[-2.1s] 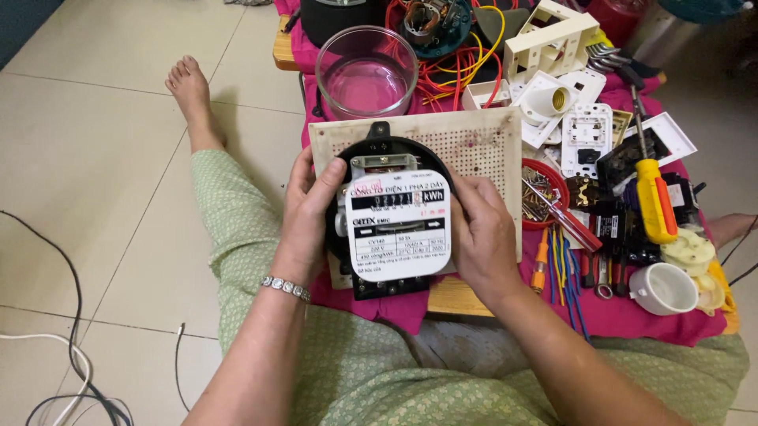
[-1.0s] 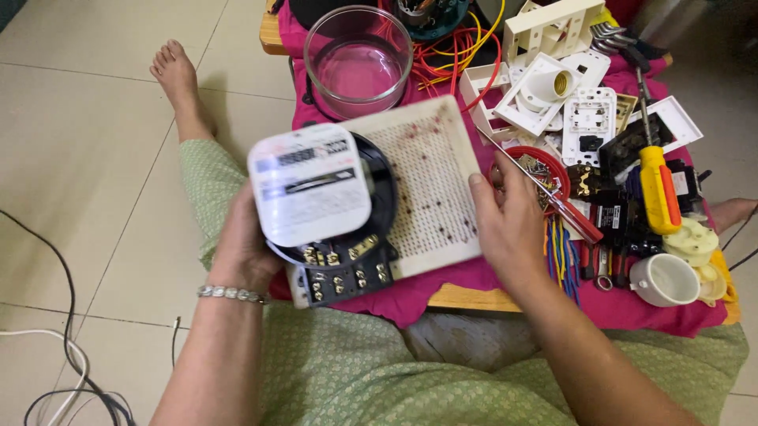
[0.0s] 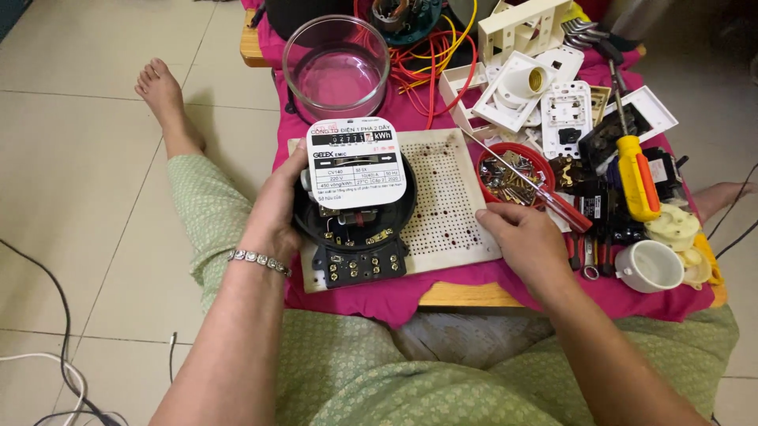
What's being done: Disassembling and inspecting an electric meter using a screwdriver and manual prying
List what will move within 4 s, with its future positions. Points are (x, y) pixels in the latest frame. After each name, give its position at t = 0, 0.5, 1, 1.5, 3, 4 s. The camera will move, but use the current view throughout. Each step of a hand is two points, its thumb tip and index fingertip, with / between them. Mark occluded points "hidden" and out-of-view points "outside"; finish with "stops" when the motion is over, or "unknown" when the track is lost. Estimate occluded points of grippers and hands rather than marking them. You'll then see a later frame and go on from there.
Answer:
left hand: (304, 130)/(326, 157) (312, 147)/(319, 170) (318, 159)/(301, 177) (290, 145)/(287, 166) (320, 276)/(313, 256) (372, 285)/(383, 263)
right hand: (477, 219)/(485, 214) (468, 231)/(486, 217) (466, 230)/(484, 217) (464, 215)/(480, 189) (421, 202)/(420, 195) (428, 244)/(406, 242)

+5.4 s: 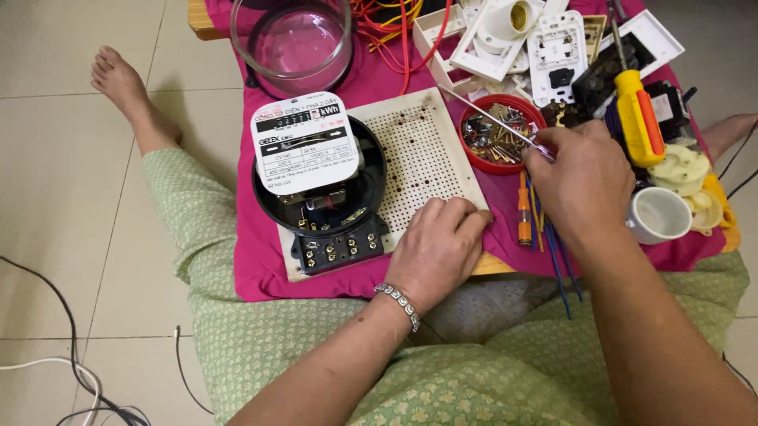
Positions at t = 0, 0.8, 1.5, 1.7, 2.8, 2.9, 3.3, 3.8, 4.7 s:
long screwdriver with red handle: (516, 134) (453, 161) stops
small silver screw: hidden hidden hidden hidden (530, 110) (531, 109) (510, 133) (468, 185) (460, 189)
left hand: (477, 233)/(483, 215) (474, 235)/(480, 216) (470, 235)/(480, 221) (473, 236)/(483, 222) (473, 234)/(477, 218) (472, 234)/(480, 221) (478, 233)/(484, 212) (475, 207)/(457, 193) (457, 201)/(452, 195)
right hand: (532, 153)/(546, 138) (529, 153)/(531, 150) (525, 141)/(512, 138) (494, 127)/(490, 118) (537, 118)/(527, 111) (536, 116)/(533, 110) (521, 133)/(513, 129) (484, 180)/(478, 173) (521, 172)/(510, 167)

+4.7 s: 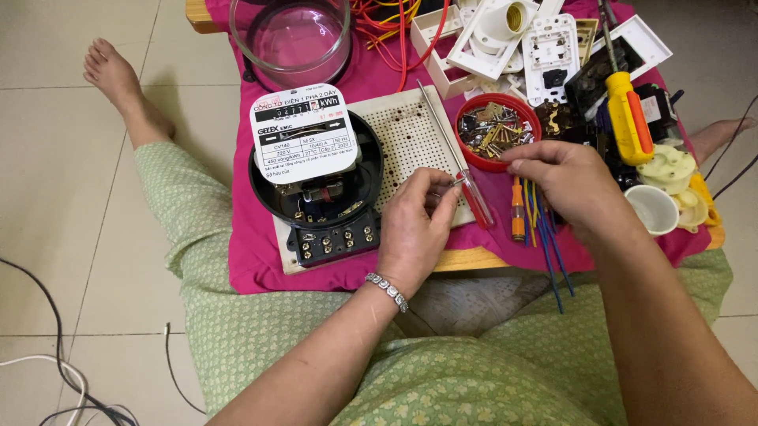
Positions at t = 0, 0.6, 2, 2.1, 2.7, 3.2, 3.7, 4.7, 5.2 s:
small silver screw: hidden hidden hidden hidden hidden hidden hidden (504, 121) (473, 148)
right hand: (518, 167)/(506, 163) (531, 146)/(519, 148) (542, 140)/(528, 131) (545, 143)/(528, 140) (553, 146)/(533, 143) (542, 148)/(508, 151) (522, 144)/(524, 145) (518, 138)/(514, 122) (487, 165)/(481, 146)

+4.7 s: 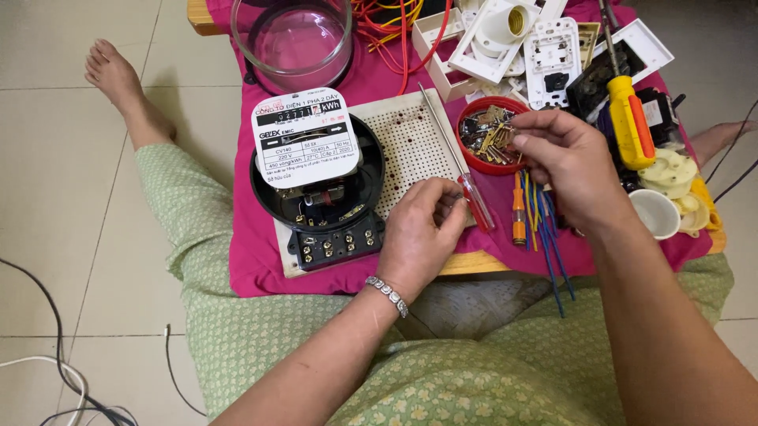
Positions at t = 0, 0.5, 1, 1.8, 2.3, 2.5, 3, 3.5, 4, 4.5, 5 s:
small silver screw: (506, 124) (475, 152) (462, 173) (462, 179) stops
left hand: (459, 208)/(456, 199) (454, 194)/(453, 186) (448, 187)/(455, 176) (450, 186)/(459, 176) (450, 188)/(460, 179) (450, 188)/(461, 179) (450, 188)/(461, 181) (450, 190)/(460, 180) (450, 192)/(460, 179) (455, 196)/(455, 188) (457, 197)/(458, 184)
right hand: (520, 142)/(516, 125) (489, 169)/(483, 149) (471, 182)/(473, 161) (475, 175)/(471, 162) (470, 181)/(471, 161) (471, 182)/(471, 163) (468, 190)/(469, 167) (466, 191)/(468, 167) (468, 190)/(468, 167) (472, 193)/(469, 172) (472, 185)/(476, 177)

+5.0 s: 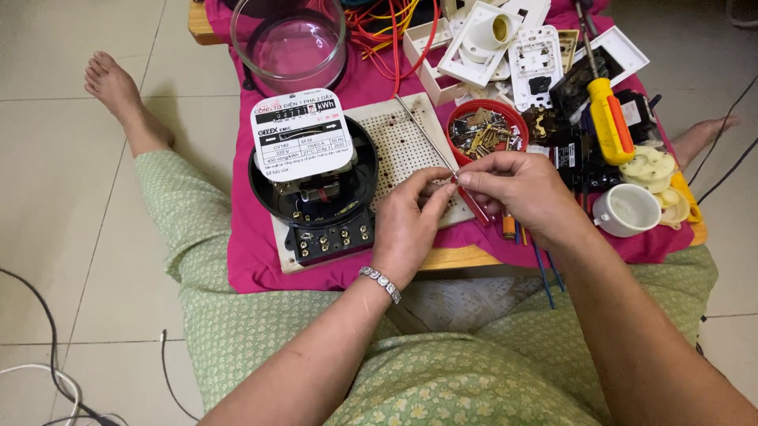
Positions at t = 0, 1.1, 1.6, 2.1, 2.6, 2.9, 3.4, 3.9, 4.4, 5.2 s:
small silver screw: (455, 178) (457, 179) (441, 176) (383, 209) hidden hidden hidden hidden hidden hidden
left hand: (449, 191)/(450, 178) (453, 193)/(454, 188) (459, 243)/(466, 234) (415, 264)/(418, 257) (410, 269)/(408, 266) (375, 278)/(383, 265) (281, 243)/(282, 233) (284, 247)/(288, 238) (290, 241)/(290, 233) (289, 242)/(290, 229)
right hand: (463, 180)/(467, 174) (467, 192)/(468, 184) (455, 181)/(451, 171) (394, 210)/(388, 201) (386, 217)/(384, 210) stops

